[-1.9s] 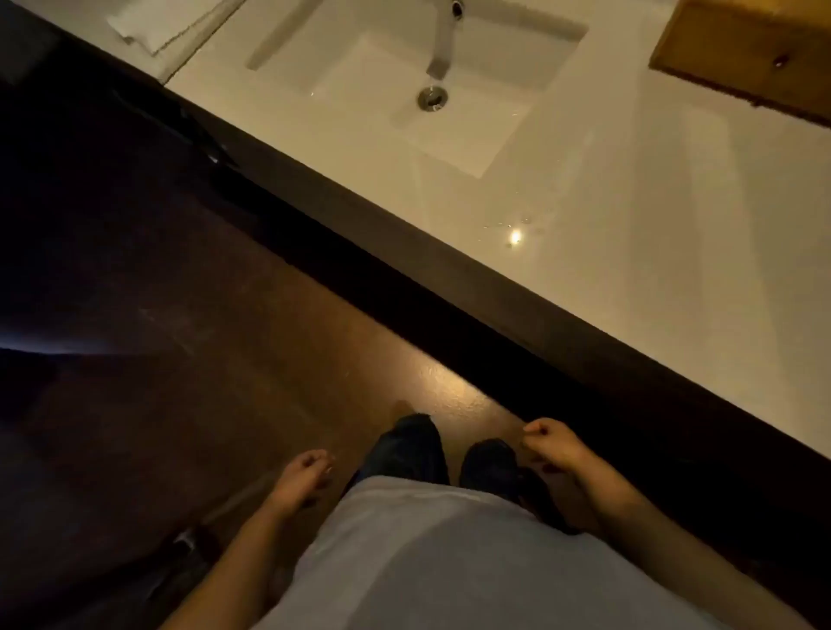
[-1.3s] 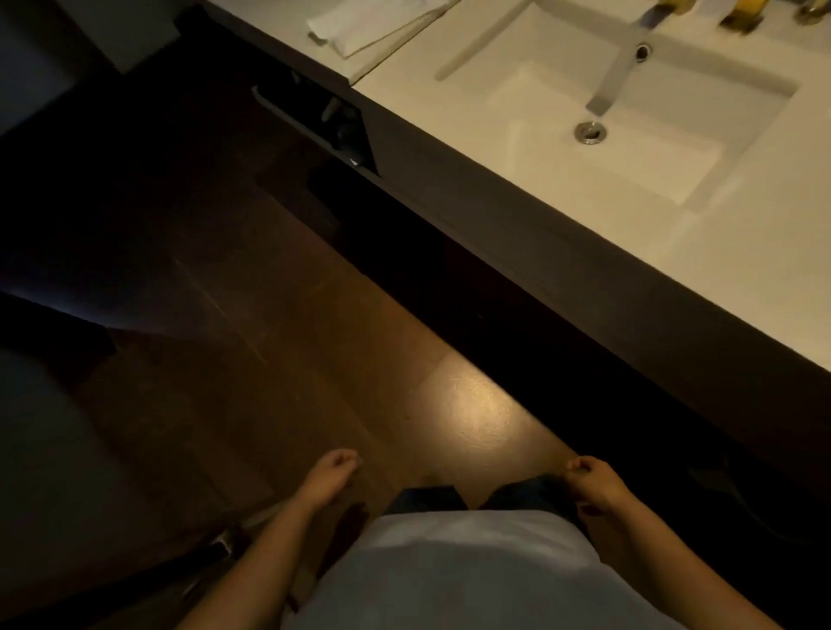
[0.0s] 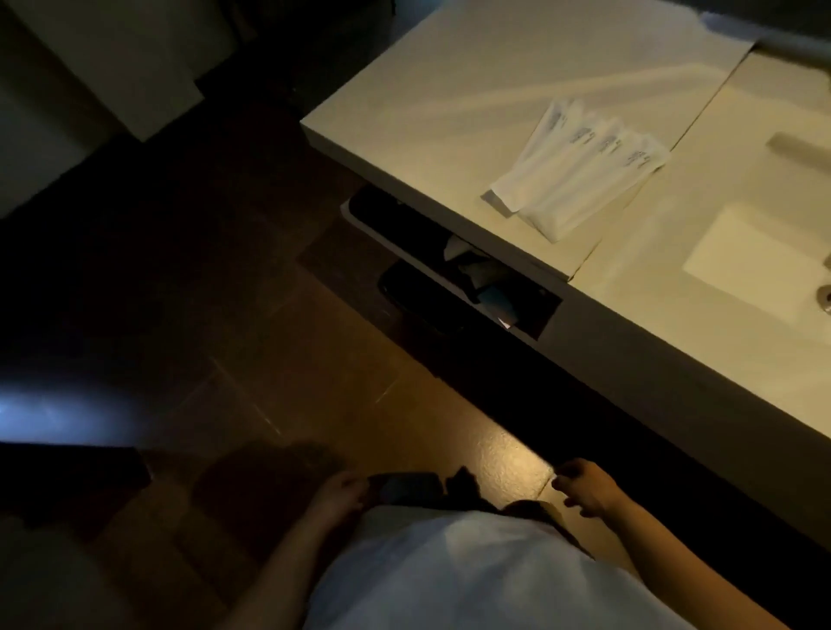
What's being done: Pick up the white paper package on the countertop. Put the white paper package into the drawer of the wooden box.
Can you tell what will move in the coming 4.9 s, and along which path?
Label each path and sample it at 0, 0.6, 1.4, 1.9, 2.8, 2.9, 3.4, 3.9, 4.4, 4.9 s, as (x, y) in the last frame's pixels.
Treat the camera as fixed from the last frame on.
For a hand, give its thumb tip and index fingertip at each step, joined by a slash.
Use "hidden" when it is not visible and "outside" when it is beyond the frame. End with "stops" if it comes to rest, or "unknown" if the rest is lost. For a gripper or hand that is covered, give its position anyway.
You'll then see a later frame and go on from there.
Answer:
white paper toothbrush packet: (600, 188) (600, 188) (600, 188) (590, 178) (561, 224) (557, 222) (620, 260) (526, 590) outside outside
white paper toothbrush packet: (551, 166) (551, 166) (551, 166) (552, 160) (533, 180) (529, 185) (568, 184) (573, 394) (606, 573) outside
white paper toothbrush packet: (530, 153) (530, 153) (530, 153) (549, 144) (542, 168) (543, 168) (594, 157) (618, 388) (642, 556) outside
white paper toothbrush packet: (575, 175) (575, 175) (575, 175) hidden hidden hidden (629, 198) (554, 566) outside outside
left hand: (360, 488)/(370, 490) (383, 357)/(392, 361) (542, 132)/(542, 110) (551, 167)/(542, 149) (538, 177)/(545, 185) (535, 178)/(541, 186) (562, 189)/(582, 173) (563, 392)/(584, 394) (575, 563)/(598, 561) outside
right hand: (558, 483)/(559, 473) (536, 404)/(542, 400) (567, 171)/(595, 137) (555, 163)/(577, 158) (561, 186)/(588, 183) (558, 185)/(571, 176) (616, 220)/(637, 207) (529, 569)/(543, 594) outside outside

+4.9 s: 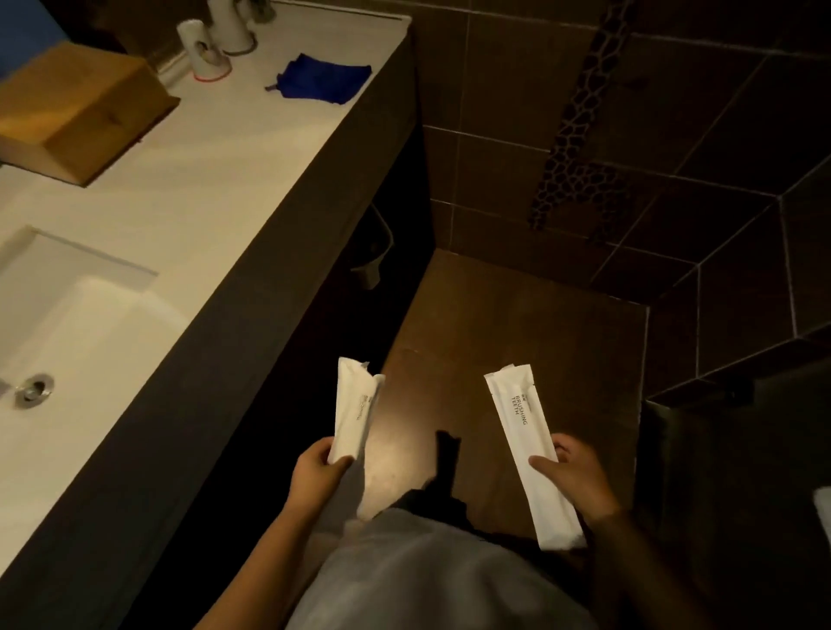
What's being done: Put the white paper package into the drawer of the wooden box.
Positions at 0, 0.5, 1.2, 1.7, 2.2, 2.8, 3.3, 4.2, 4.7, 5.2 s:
white paper toothbrush packet: (538, 455) (586, 304) (450, 194) (433, 132) (306, 58) (268, 77) (270, 82) (272, 53) (261, 68) (261, 68)
white paper toothbrush packet: (351, 444) (434, 313) (364, 301) (355, 128) (271, 117) (238, 94) (240, 80) (243, 57) (238, 68) (238, 68)
white paper toothbrush packet: (344, 409) (425, 281) (341, 282) (340, 104) (244, 88) (245, 94) hidden hidden hidden hidden
white paper toothbrush packet: (506, 422) (558, 287) (424, 187) (407, 123) hidden hidden hidden (279, 33) (263, 56) (263, 56)
left hand: (351, 458)/(345, 443) (440, 314)/(427, 309) (380, 309)/(365, 310) (355, 135)/(350, 115) (278, 107)/(264, 100) (228, 79)/(219, 79) (243, 74)/(212, 63) (260, 80)/(241, 59) (63, 72)/(51, 70) (68, 91)/(45, 79)
right hand: (525, 463)/(534, 450) (579, 305)/(579, 301) (451, 192)/(448, 190) (436, 132)/(431, 126) (305, 56)/(299, 41) (263, 71)/(261, 69) (269, 70)/(279, 82) (260, 77)/(246, 54) (151, 90)/(144, 89) (117, 118)/(120, 137)

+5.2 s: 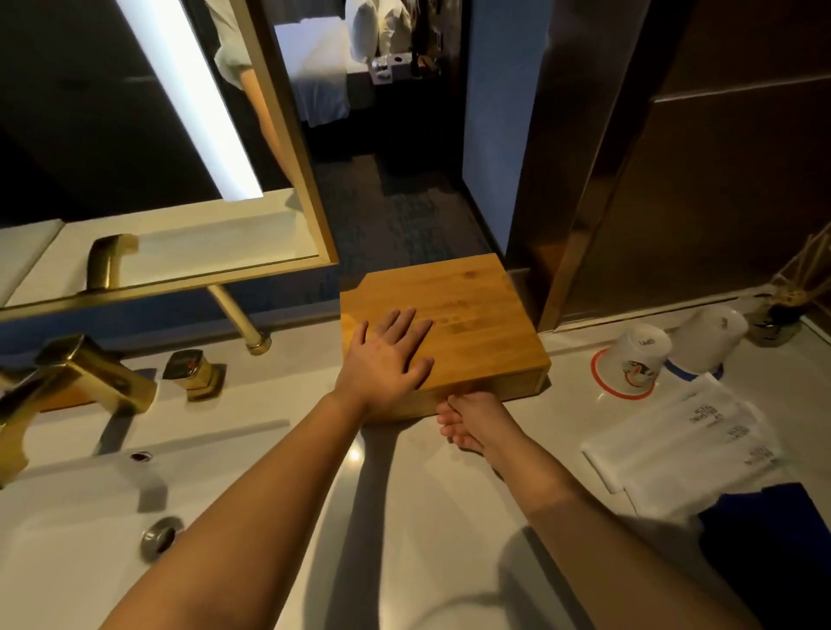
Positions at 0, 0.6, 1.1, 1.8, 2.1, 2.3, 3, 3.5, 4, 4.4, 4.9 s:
white paper toothbrush packet: (691, 457) (691, 457) (691, 457) (691, 457) (691, 457) (719, 440) (643, 452) (473, 443) (460, 445) (450, 412) (450, 405)
wooden box drawer: (448, 396) (459, 424) (473, 467) stops
right hand: (449, 397)/(432, 416) (460, 451)/(450, 469) (486, 535)/(474, 560) (485, 545)/(472, 568) (617, 492)/(626, 526) (671, 494)/(663, 441) (646, 461)/(633, 439) (436, 471)/(425, 445) (436, 502)/(435, 449) (428, 457)/(427, 409) (430, 451)/(429, 403)

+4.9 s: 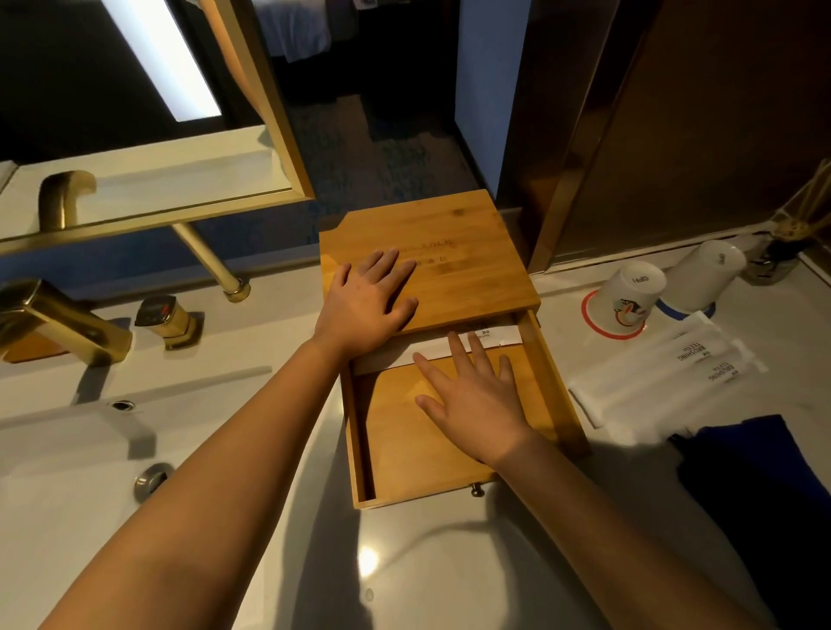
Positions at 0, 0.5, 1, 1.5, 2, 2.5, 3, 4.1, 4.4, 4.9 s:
white paper toothbrush packet: (645, 370) (645, 370) (643, 374) (650, 375) (472, 389) (444, 398) (446, 388) (440, 379) stops
right hand: (416, 392)/(416, 345) (620, 387)/(610, 354) (646, 400)/(633, 376) (636, 404)/(636, 390) (471, 413)/(467, 401) (423, 428)/(416, 403) (421, 440)/(428, 391) (456, 394)/(457, 362) (641, 377)/(628, 352) (651, 388)/(648, 382)

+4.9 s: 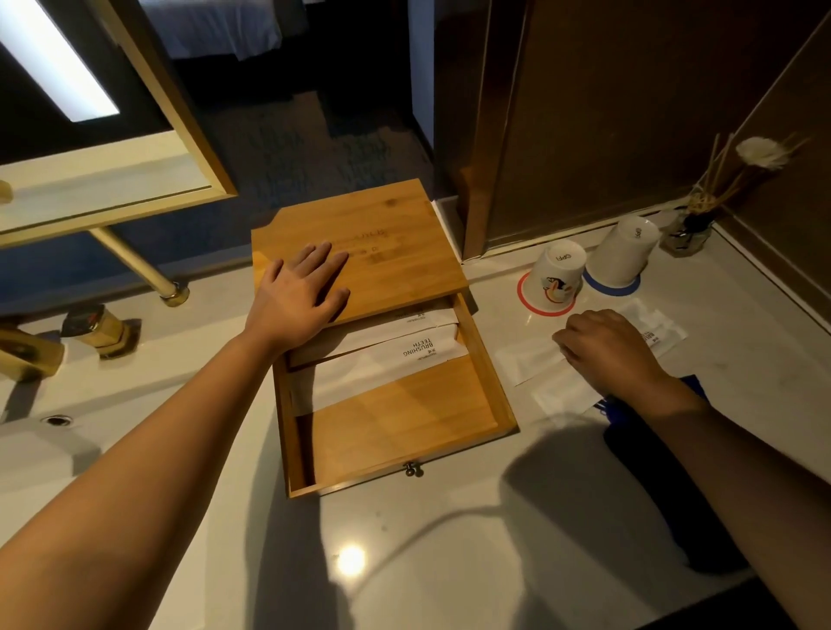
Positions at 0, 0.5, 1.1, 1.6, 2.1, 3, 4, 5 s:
white paper toothbrush packet: (558, 346) (567, 314) (377, 402) (376, 399) (384, 402) (385, 396) stops
white paper toothbrush packet: (610, 364) (610, 364) (610, 364) (610, 364) (610, 364) (610, 364) (595, 377) (396, 412)
right hand: (580, 359)/(576, 353) (573, 328)/(571, 312) (390, 420)/(373, 411) (349, 434)/(347, 395) (351, 440)/(354, 391) (369, 432)/(376, 389) (580, 399)/(573, 390) (346, 429)/(352, 409)

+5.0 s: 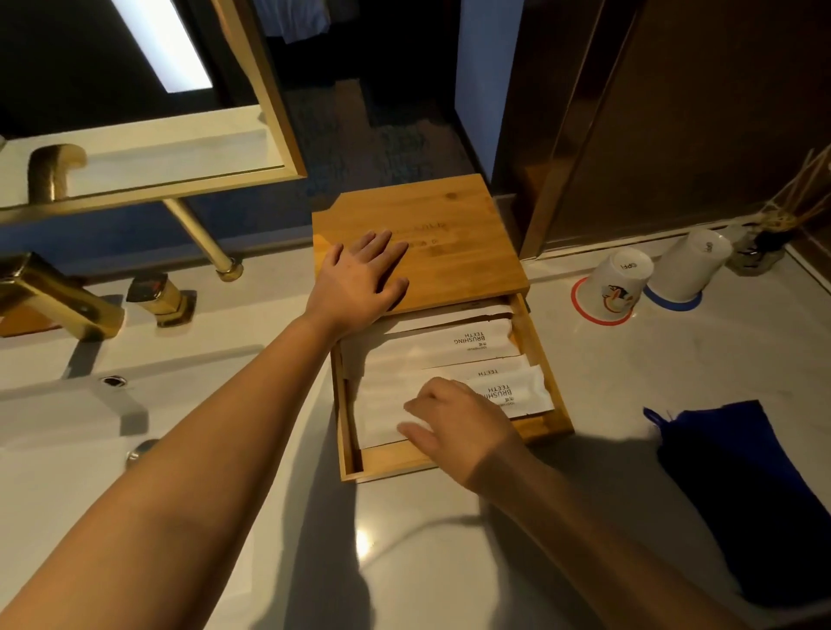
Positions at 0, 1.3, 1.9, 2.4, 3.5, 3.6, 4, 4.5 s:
white paper toothbrush packet: (428, 348) (428, 348) (428, 348) (428, 348) (405, 372) (420, 369) stops
white paper toothbrush packet: (435, 378) (435, 378) (434, 399) stops
white paper toothbrush packet: (452, 408) (450, 435) (435, 437) stops
right hand: (403, 419)/(406, 400) (380, 466)/(403, 466) (415, 416)/(411, 371) (432, 404)/(428, 360) (415, 355)/(414, 316) (401, 355)/(397, 319) (396, 372)/(391, 334) (473, 471)/(454, 432)

